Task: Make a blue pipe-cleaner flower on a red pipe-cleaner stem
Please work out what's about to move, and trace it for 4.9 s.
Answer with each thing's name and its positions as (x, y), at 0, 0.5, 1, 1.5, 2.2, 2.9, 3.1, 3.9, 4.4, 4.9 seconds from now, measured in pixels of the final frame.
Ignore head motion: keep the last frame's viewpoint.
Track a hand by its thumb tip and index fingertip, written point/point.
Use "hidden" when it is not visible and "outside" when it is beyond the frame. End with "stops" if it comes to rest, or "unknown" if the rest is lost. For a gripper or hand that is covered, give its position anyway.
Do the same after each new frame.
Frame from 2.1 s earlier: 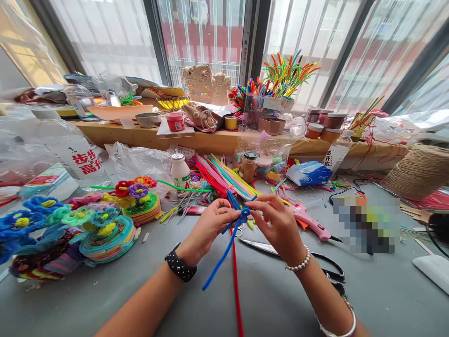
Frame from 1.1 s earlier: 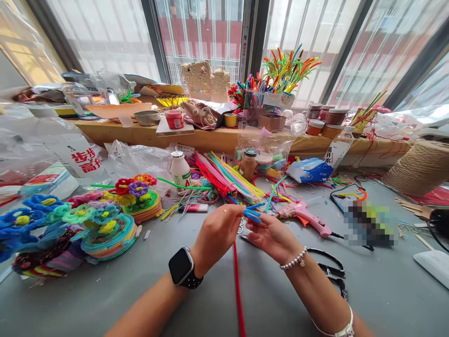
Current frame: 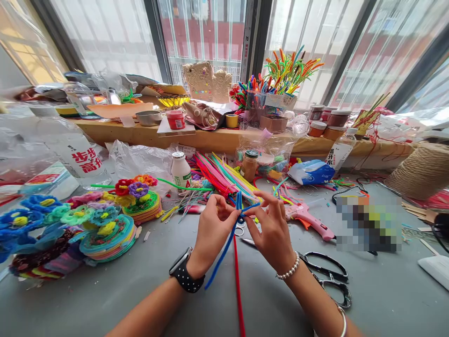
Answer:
blue pipe-cleaner flower: (239, 215) (244, 213) (245, 211) (243, 213) (255, 205) (243, 215) (248, 221) (260, 210) (254, 240) (251, 215)
left hand: (239, 211)/(226, 210) (241, 216)/(231, 226) (241, 207)/(220, 209) (241, 207)/(220, 212) (248, 216)/(250, 210) (244, 211)/(234, 204) (250, 217)/(238, 207) (261, 234)/(260, 229) (253, 236)/(253, 230) (249, 215)/(249, 221)
right hand: (250, 216)/(246, 215) (249, 216)/(247, 216) (253, 206)/(247, 212) (249, 211)/(245, 216) (263, 201)/(264, 204) (255, 206)/(251, 205) (252, 211)/(249, 211) (269, 197)/(264, 199) (251, 228)/(252, 233) (265, 206)/(262, 205)

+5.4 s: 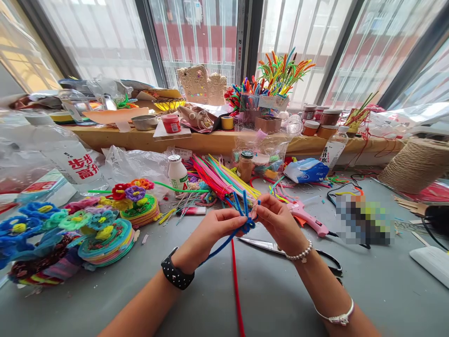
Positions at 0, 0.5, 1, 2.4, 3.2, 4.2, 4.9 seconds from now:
blue pipe-cleaner flower: (248, 223) (244, 216) (243, 217) (240, 217) (242, 219) (247, 223) (248, 219)
left hand: (247, 219)/(250, 224) (242, 214)/(245, 218) (240, 213)/(246, 217) (241, 211)/(245, 219) (241, 217)/(245, 219) (246, 225)/(248, 228) (248, 224)/(249, 224)
right hand: (257, 208)/(259, 208) (253, 211)/(249, 196) (254, 213)/(242, 210) (249, 215)/(240, 211) (248, 211)/(248, 213) (246, 212)/(247, 217) (247, 209)/(251, 216)

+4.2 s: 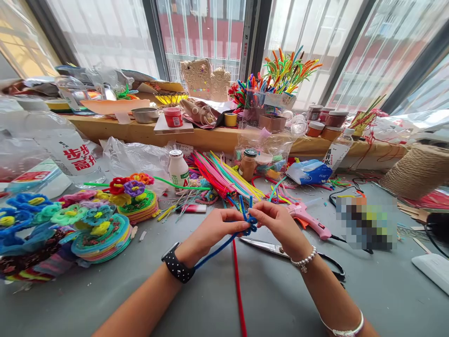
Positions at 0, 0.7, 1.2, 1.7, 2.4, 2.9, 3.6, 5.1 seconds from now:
left hand: (250, 226)/(251, 228) (252, 224)/(253, 224) (247, 216)/(248, 223) (250, 221)/(247, 223) (250, 222)/(251, 220) (250, 228)/(252, 227) (248, 218)/(243, 220) (244, 216)/(237, 209)
right hand: (250, 211)/(251, 217) (251, 209)/(255, 216) (251, 208)/(253, 215) (249, 209)/(252, 217) (251, 212)/(251, 220) (259, 219)/(247, 219) (258, 214)/(249, 214) (256, 214)/(249, 214)

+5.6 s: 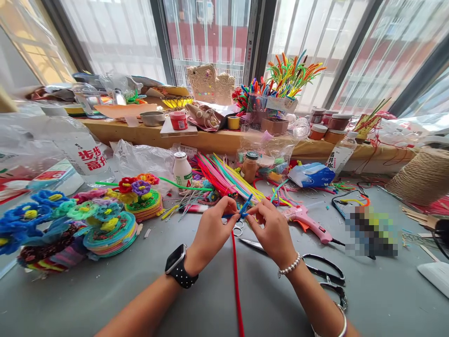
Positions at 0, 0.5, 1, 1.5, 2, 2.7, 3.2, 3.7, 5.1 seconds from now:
blue pipe-cleaner flower: (243, 213) (240, 207) (243, 222) (242, 221) (249, 220) (248, 217) (245, 214) (245, 216) (240, 218)
left hand: (239, 215)/(238, 213) (238, 212)/(231, 209) (246, 218)/(234, 212) (243, 218)/(233, 210) (248, 224)/(245, 220) (247, 215)/(233, 209) (244, 212)/(234, 206) (245, 214)/(245, 218) (245, 215)/(237, 221)
right hand: (248, 216)/(248, 218) (247, 213)/(248, 219) (251, 217)/(243, 217) (251, 219)/(248, 220) (252, 220)/(257, 226) (251, 212)/(254, 222) (249, 209)/(251, 214) (251, 216)/(253, 222) (244, 213)/(252, 226)

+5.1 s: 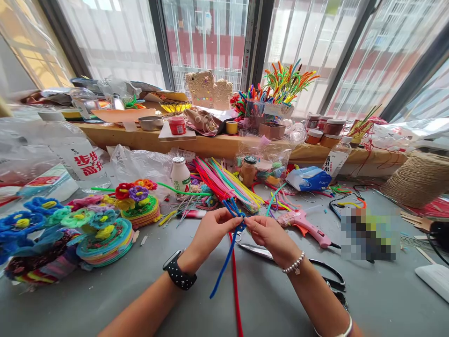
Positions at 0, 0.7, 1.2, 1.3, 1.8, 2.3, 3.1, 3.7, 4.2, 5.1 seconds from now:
blue pipe-cleaner flower: (240, 223) (239, 224) (246, 227) (251, 219) (244, 219) (248, 228) (245, 236) (240, 220) (244, 221) (242, 218)
left hand: (245, 220)/(237, 226) (243, 217)/(238, 224) (243, 215)/(248, 230) (237, 209)/(246, 222) (244, 216)/(249, 224) (248, 224)/(250, 232) (251, 244)/(248, 245) (242, 215)/(241, 220) (244, 220)/(243, 222) (240, 215)/(243, 215)
right hand: (245, 218)/(252, 231) (246, 220)/(247, 231) (252, 214)/(255, 221) (257, 208)/(258, 215) (252, 214)/(253, 217) (252, 218)/(252, 215) (248, 220)/(252, 230) (252, 219)/(247, 216) (256, 211)/(255, 211) (255, 217)/(245, 208)

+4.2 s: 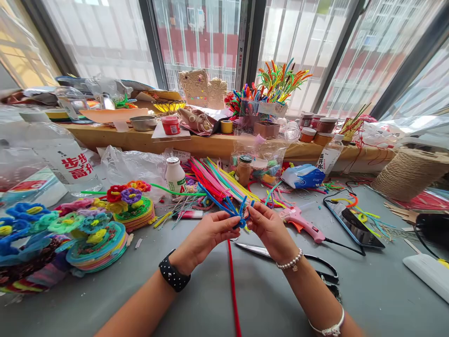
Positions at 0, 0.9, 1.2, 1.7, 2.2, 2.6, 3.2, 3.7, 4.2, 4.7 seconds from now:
right hand: (251, 209)/(251, 210) (250, 216)/(240, 207) (249, 219)/(238, 215) (247, 221)/(239, 212) (246, 216)/(247, 209) (244, 215)/(247, 227) (251, 219)/(241, 218) (247, 221)/(243, 222) (245, 220)/(244, 221) (245, 221)/(247, 224)

